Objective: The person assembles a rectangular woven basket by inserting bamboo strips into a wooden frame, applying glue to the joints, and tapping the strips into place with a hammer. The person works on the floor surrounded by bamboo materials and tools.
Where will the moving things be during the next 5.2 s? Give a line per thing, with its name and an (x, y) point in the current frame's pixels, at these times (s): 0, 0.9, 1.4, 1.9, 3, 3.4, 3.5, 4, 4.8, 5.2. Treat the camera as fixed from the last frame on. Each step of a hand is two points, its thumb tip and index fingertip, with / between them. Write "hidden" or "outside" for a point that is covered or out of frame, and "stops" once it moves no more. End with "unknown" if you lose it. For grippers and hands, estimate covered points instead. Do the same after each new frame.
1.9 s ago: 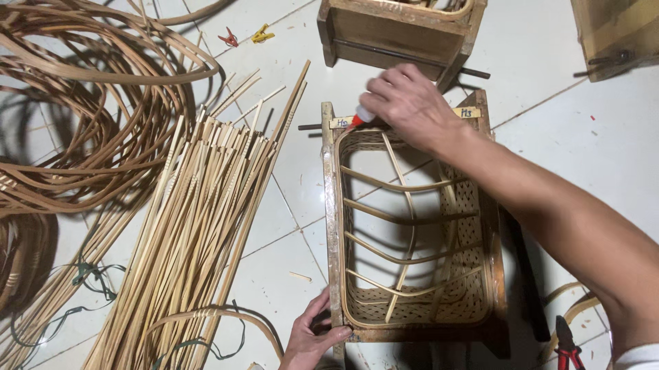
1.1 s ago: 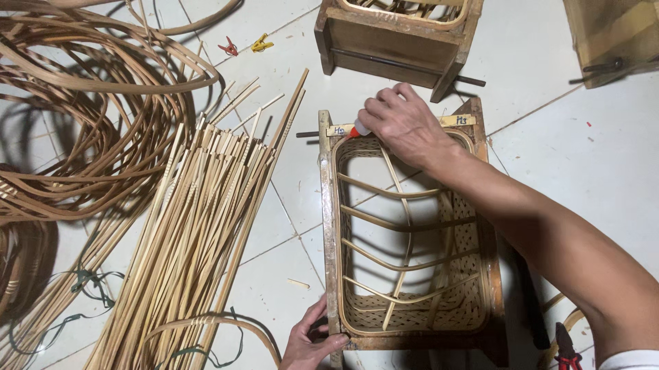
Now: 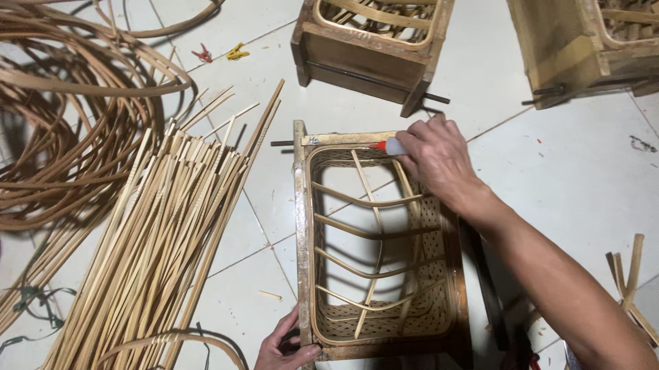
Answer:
woven basket in rectangular wooden frame: (379, 244) (381, 245) (373, 244) (362, 238) (359, 229) (355, 223) (359, 223) (356, 221) (352, 218) (358, 218)
small glue bottle with red nozzle: (392, 146) (433, 141) (444, 147) (466, 216) (458, 237) (450, 266) (453, 276) (447, 269) (448, 337) (451, 342)
left hand: (315, 346)/(301, 301) (312, 342)/(299, 302) (309, 337)/(297, 299) (301, 332)/(291, 293) (293, 329)/(286, 291) (294, 324)/(281, 289) (295, 324)/(281, 288) (293, 326)/(279, 289) (290, 331)/(276, 291) (293, 334)/(279, 294)
right hand: (402, 156)/(400, 134) (437, 153)/(436, 132) (448, 156)/(451, 137) (471, 213)/(461, 227) (459, 234)/(457, 252) (454, 263)/(447, 275) (456, 274)/(447, 280) (449, 269)/(448, 286) (448, 337)/(446, 348) (451, 352)/(453, 346)

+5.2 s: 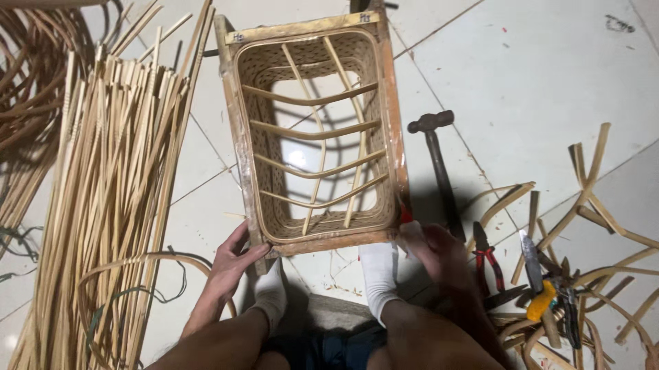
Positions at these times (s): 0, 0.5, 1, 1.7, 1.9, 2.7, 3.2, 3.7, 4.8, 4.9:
woven basket in rectangular wooden frame: (314, 136) (312, 136) (317, 137) (324, 139) (320, 142) (320, 153) (316, 158) (317, 158) (317, 151) (314, 149)
small glue bottle with red nozzle: (411, 231) (409, 237) (403, 238) (381, 234) (406, 194) (401, 165) (395, 129) (390, 99) (420, 194) (417, 215)
right hand: (410, 239)/(413, 236) (416, 252)/(413, 223) (411, 252)/(407, 227) (390, 247)/(388, 225) (396, 203)/(400, 199) (401, 165)/(402, 185) (393, 131)/(402, 151) (388, 105)/(395, 124) (420, 199)/(414, 207) (420, 221)/(416, 226)

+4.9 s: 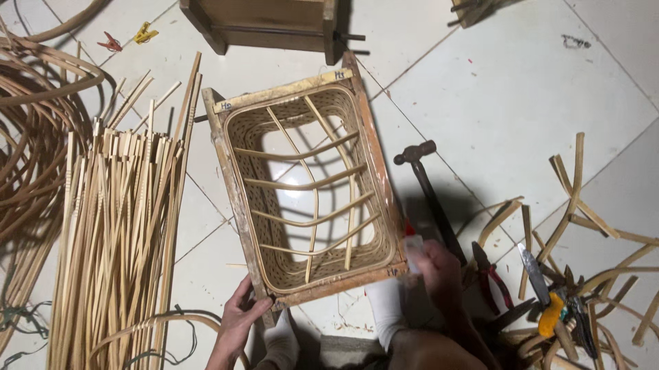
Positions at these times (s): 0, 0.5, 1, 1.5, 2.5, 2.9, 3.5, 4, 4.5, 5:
woven basket in rectangular wooden frame: (308, 190) (309, 190) (312, 189) (322, 187) (324, 193) (327, 196) (325, 195) (323, 197) (323, 197) (328, 207)
small glue bottle with red nozzle: (413, 245) (408, 250) (402, 232) (411, 240) (429, 203) (393, 135) (313, 96) (418, 155) (448, 223) (419, 87)
left hand: (268, 302)/(255, 274) (273, 301)/(259, 276) (275, 304)/(260, 277) (282, 298)/(266, 273) (242, 135)/(220, 103) (263, 131)/(240, 113) (262, 126)/(240, 108) (260, 123)/(238, 110) (257, 128)/(232, 118) (221, 248)/(208, 250)
right hand: (416, 250)/(414, 255) (403, 258)/(410, 268) (397, 238)/(415, 257) (406, 255)/(410, 244) (424, 221)/(430, 191) (390, 149)/(393, 124) (323, 103)/(315, 82) (406, 178)/(415, 157) (438, 224)/(447, 221) (411, 97)/(423, 78)

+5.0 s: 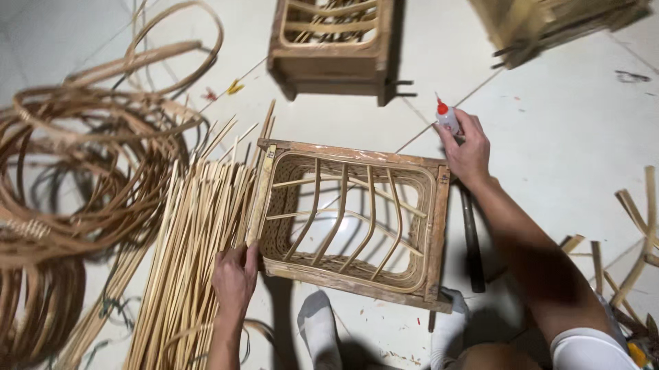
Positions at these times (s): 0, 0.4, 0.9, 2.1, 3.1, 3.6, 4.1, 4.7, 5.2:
woven basket in rectangular wooden frame: (350, 221) (341, 231) (335, 232) (326, 237) (329, 231) (320, 223) (319, 225) (345, 229) (338, 222)
small glue bottle with red nozzle: (447, 118) (400, 105) (321, 177) (495, 178) (480, 196) (483, 198) (522, 211) (510, 189) (510, 189)
ball-peen hammer: (472, 236) (472, 236) (472, 236) (472, 236) (472, 236) (472, 236) (472, 236) (499, 224) (356, 172)
left hand: (254, 244)/(244, 245) (252, 295)/(249, 295) (243, 220)/(239, 215) (240, 219)/(236, 214) (241, 199)/(229, 185) (253, 188)/(243, 176) (250, 189)/(233, 173) (289, 182)/(292, 162) (292, 178)/(287, 173)
right hand: (438, 127)/(452, 110) (396, 113)/(407, 93) (334, 189)/(334, 169) (483, 181)/(493, 180) (462, 214)/(474, 215) (481, 203)/(488, 194) (507, 214)/(523, 212) (482, 201)/(482, 210) (344, 169)/(343, 164)

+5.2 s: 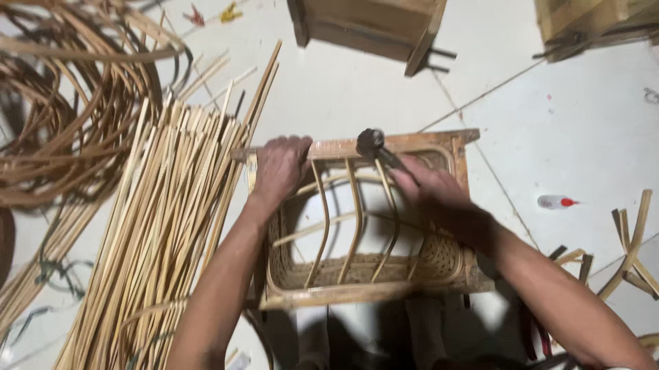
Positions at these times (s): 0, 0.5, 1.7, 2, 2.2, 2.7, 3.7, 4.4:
woven basket in rectangular wooden frame: (362, 221) (361, 222) (356, 231) (350, 232) (354, 232) (364, 223) (370, 211) (392, 216)
ball-peen hammer: (407, 175) (410, 174) (449, 173) (459, 175) (433, 175) (385, 171) (579, 323) outside
left hand: (312, 162)/(306, 155) (310, 163)/(304, 150) (260, 200)/(244, 193) (250, 204)/(238, 194) (251, 204)/(239, 194) (258, 202)/(249, 190) (270, 274)/(262, 259) (269, 271)/(282, 268)
right hand: (402, 175)/(393, 164) (404, 171)/(394, 162) (441, 176)/(430, 156) (448, 179)/(441, 153) (424, 179)/(414, 155) (375, 183)/(365, 161) (576, 325)/(566, 326) (547, 347)/(542, 344)

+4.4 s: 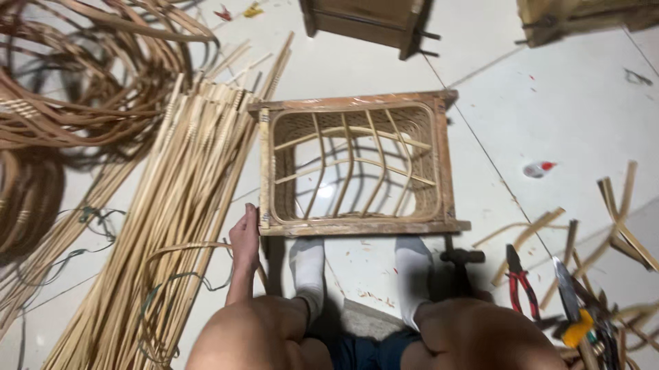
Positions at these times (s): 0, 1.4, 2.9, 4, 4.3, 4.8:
woven basket in rectangular wooden frame: (355, 164) (398, 93) (337, 135) (363, 145) (360, 121) (353, 135)
long knife with dark handle: (569, 296) (569, 296) (569, 296) (569, 296) (569, 296) (555, 304)
left hand: (248, 205)/(260, 212) (233, 79)/(255, 69) (322, 167)/(278, 157) (331, 197)/(315, 170) (333, 221)/(338, 196) (331, 233)/(329, 199)
right hand: (496, 279)/(494, 283) (587, 78)/(538, 88) (439, 136)/(448, 134) (422, 249)/(434, 231) (469, 304)/(471, 296) (520, 291)/(540, 290)

